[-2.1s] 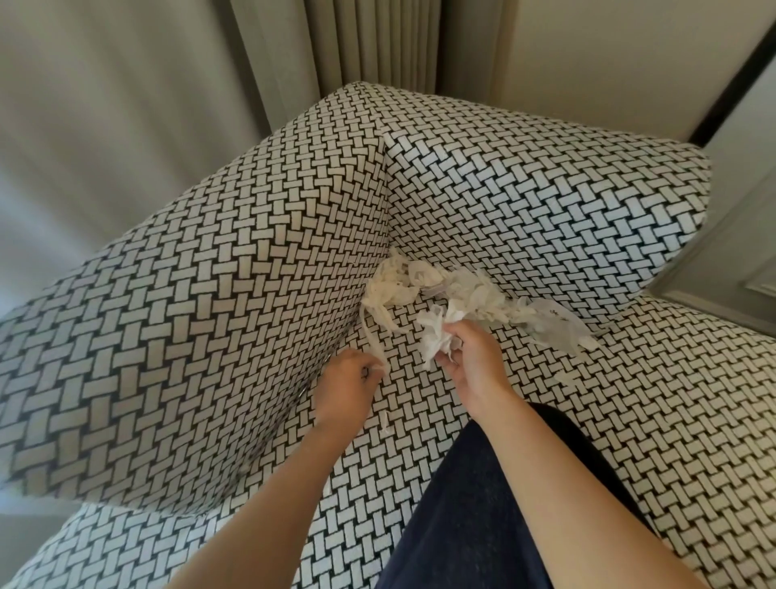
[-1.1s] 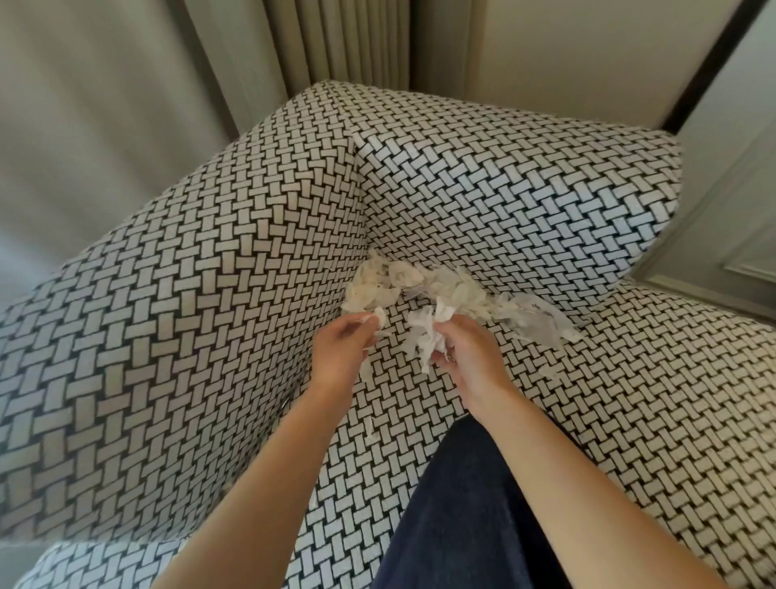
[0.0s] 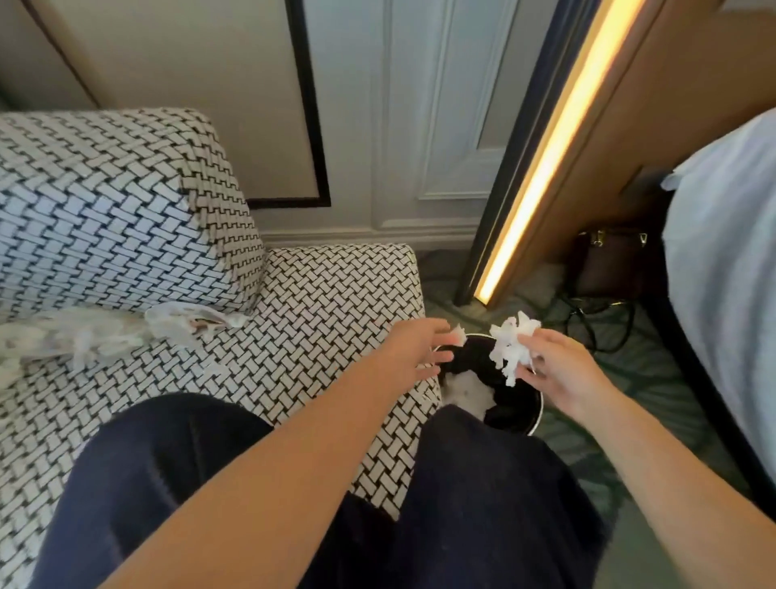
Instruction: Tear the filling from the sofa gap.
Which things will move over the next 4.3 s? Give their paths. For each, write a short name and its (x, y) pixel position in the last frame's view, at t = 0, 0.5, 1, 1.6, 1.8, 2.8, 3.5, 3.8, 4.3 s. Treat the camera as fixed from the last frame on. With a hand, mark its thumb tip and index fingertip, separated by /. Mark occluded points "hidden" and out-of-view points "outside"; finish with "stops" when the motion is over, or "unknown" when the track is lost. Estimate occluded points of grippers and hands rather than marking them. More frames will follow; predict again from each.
crumpled white tissue wad: (512, 345) (465, 388) hidden hidden hidden hidden hidden hidden hidden
clump of shredded white tissue: (10, 350) (10, 350) (10, 350) (10, 350) (10, 350) (22, 382) (56, 398) (60, 419) (61, 423)
left hand: (448, 328)/(451, 327) (436, 316)/(436, 317) (203, 287)/(232, 283) outside outside (11, 406)/outside (29, 435)/(12, 402) outside outside
right hand: (518, 340)/(525, 345) (493, 332)/(491, 337) (294, 286)/(299, 284) outside/(6, 352) outside outside (15, 404)/outside (10, 437)/outside outside

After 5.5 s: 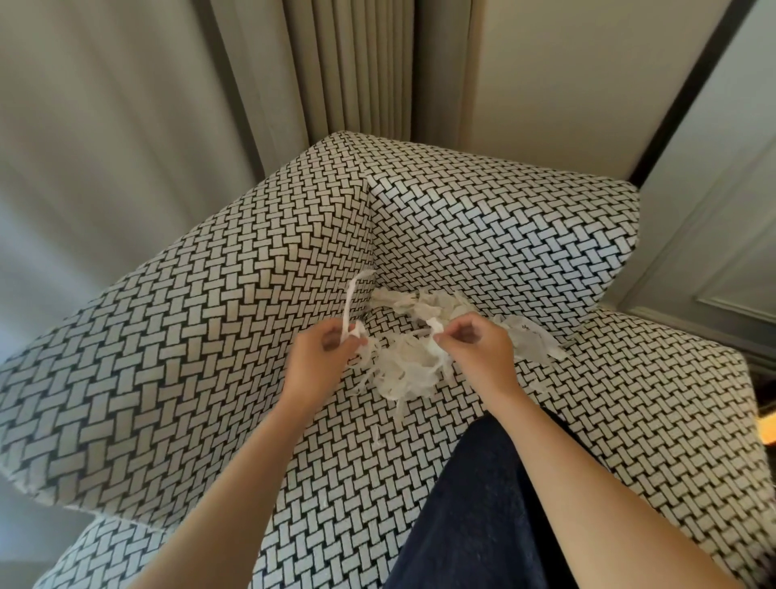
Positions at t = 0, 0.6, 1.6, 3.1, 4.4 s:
clump of shredded white tissue: (405, 364) (412, 378) (412, 378) (412, 378) (394, 376)
thin white tissue strip: (350, 300) (520, 276) outside hidden hidden
ragged white tissue wad: (435, 338) (572, 347) outside hidden hidden
left hand: (362, 333)/(364, 324) (525, 308)/(523, 307) outside (524, 329)/(527, 317) (368, 383)/(369, 365)
right hand: (435, 338)/(441, 333) (590, 341)/(596, 337) outside (671, 345)/(654, 336) (415, 362)/(414, 357)

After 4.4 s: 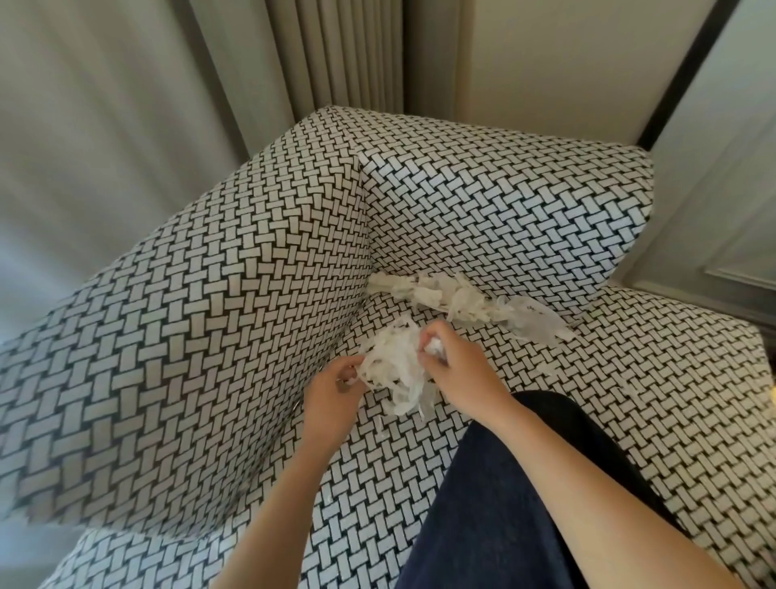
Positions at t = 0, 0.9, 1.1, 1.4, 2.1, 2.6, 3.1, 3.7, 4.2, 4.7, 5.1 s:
clump of shredded white tissue: (395, 364) (420, 376) (427, 370) (432, 377) (426, 374) stops
twisted white tissue strip: (434, 350) (473, 313) (486, 309) (492, 308) (614, 347) outside outside hidden hidden hidden hidden
torn white tissue strip: hidden hidden hidden (444, 343) (527, 289) outside outside hidden hidden hidden hidden
left hand: (369, 373)/(368, 355) (364, 354)/(370, 338) (403, 361)/(399, 335) (437, 345)/(438, 341) (513, 290)/(528, 273) outside/(769, 366) outside outside outside (543, 311)/(551, 306) (392, 353)/(396, 345)
right hand: (417, 350)/(416, 345) (464, 313)/(461, 318) (480, 304)/(481, 301) (473, 312)/(479, 302) (632, 333)/(636, 323) outside outside outside outside (578, 334)/(563, 326) (449, 363)/(433, 350)

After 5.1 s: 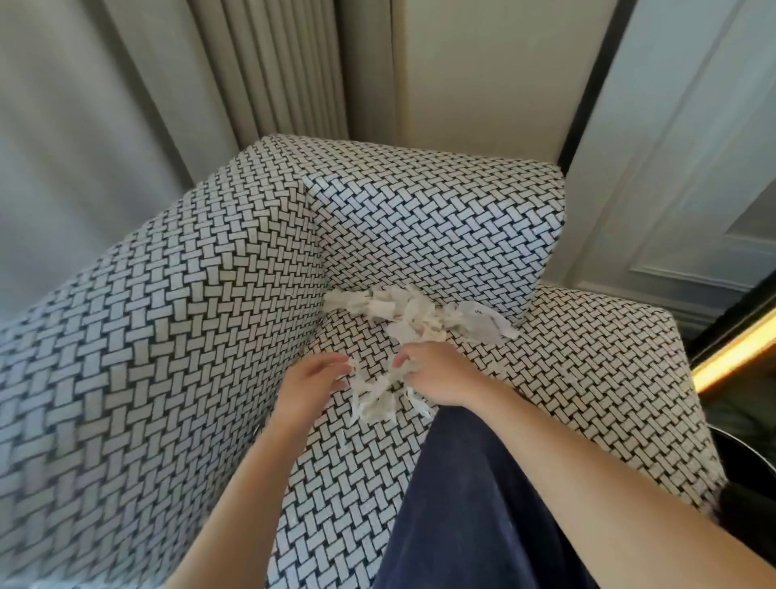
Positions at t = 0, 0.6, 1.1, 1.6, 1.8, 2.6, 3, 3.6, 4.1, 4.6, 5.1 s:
clump of shredded white tissue: (383, 391) (388, 380) (412, 338) (437, 323) (442, 326) (636, 345) outside outside outside hidden hidden
small torn white tissue piece: (376, 407) (376, 407) (376, 407) (373, 390) (378, 411) (517, 335) (758, 356) outside hidden hidden hidden
left hand: (348, 364)/(352, 357) (336, 402)/(333, 384) (377, 403)/(345, 342) (367, 382)/(355, 360) (373, 388)/(359, 372) (471, 331)/(463, 309) (700, 356)/(675, 345) outside outside (701, 333)/(707, 328) (452, 291)/(459, 287)
right hand: (405, 369)/(389, 359) (402, 378)/(395, 372) (422, 346)/(416, 340) (448, 331)/(444, 324) (451, 331)/(448, 325) (622, 339)/(617, 333) outside outside outside (747, 336)/(727, 332) (503, 306)/(495, 303)

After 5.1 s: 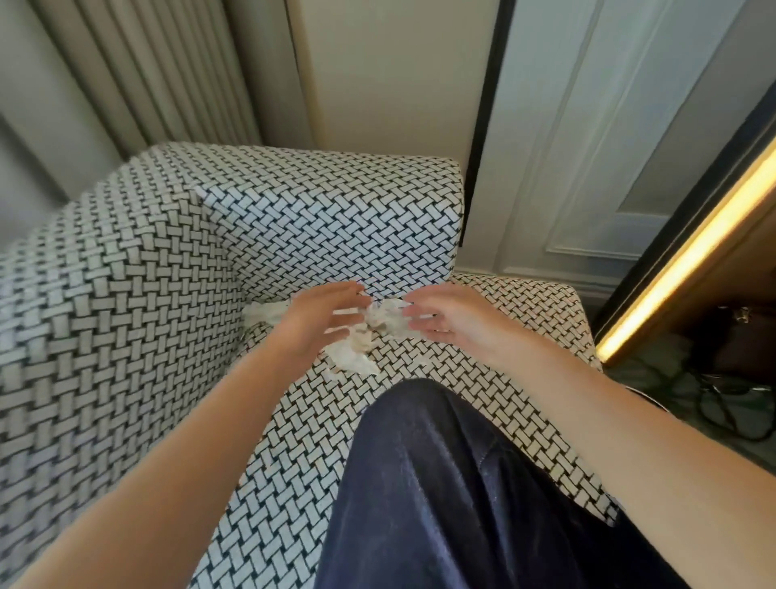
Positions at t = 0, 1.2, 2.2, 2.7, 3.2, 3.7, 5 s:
frayed white tissue piece: (352, 357) (332, 350) (347, 319) (337, 321) (339, 321) (325, 320) (322, 319)
left hand: (356, 293)/(365, 287) (261, 377)/(269, 368) (269, 361)/(270, 365) (297, 323)/(295, 324) (263, 323)/(248, 306) (269, 317)/(266, 312) (250, 319)/(261, 317)
right hand: (407, 302)/(400, 300) (338, 374)/(334, 387) (363, 308)/(359, 316) (352, 306)/(348, 318) (356, 307)/(353, 317) (339, 310)/(336, 318) (338, 310)/(338, 319)

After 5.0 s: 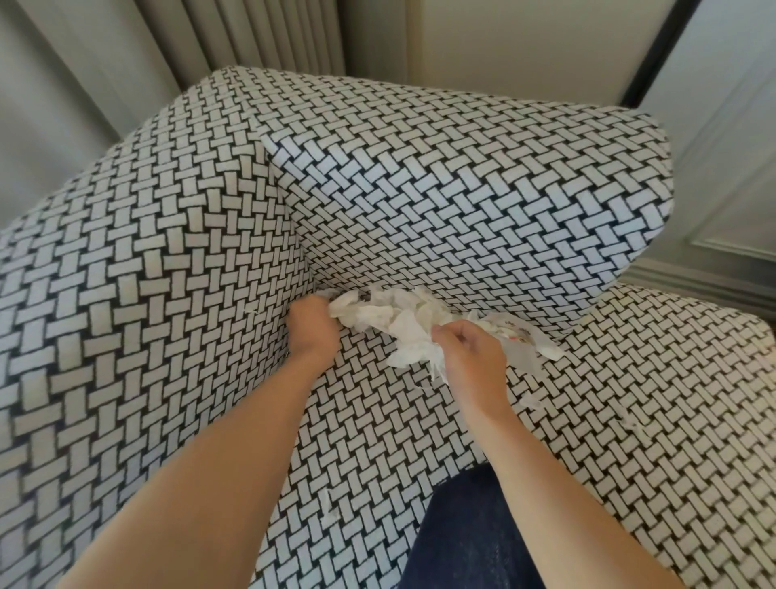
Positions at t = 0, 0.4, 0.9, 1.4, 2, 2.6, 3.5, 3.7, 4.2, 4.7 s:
frayed white tissue piece: (416, 342) (419, 344) (418, 350) (419, 384) (529, 454) outside outside outside hidden hidden
wide white tissue piece: (344, 306) (349, 307) (368, 325) (356, 363) (433, 373) outside outside hidden hidden hidden
left hand: (319, 305)/(332, 302) (321, 318)/(336, 311) (371, 346)/(371, 348) (360, 367)/(362, 370) (440, 392)/(419, 409) (770, 410)/(737, 401) outside outside outside (514, 383)/(529, 375)
right hand: (435, 324)/(435, 342) (436, 326)/(434, 341) (436, 329)/(433, 343) (428, 364)/(428, 346) (538, 411)/(524, 392) outside outside outside outside (678, 378)/(640, 368)

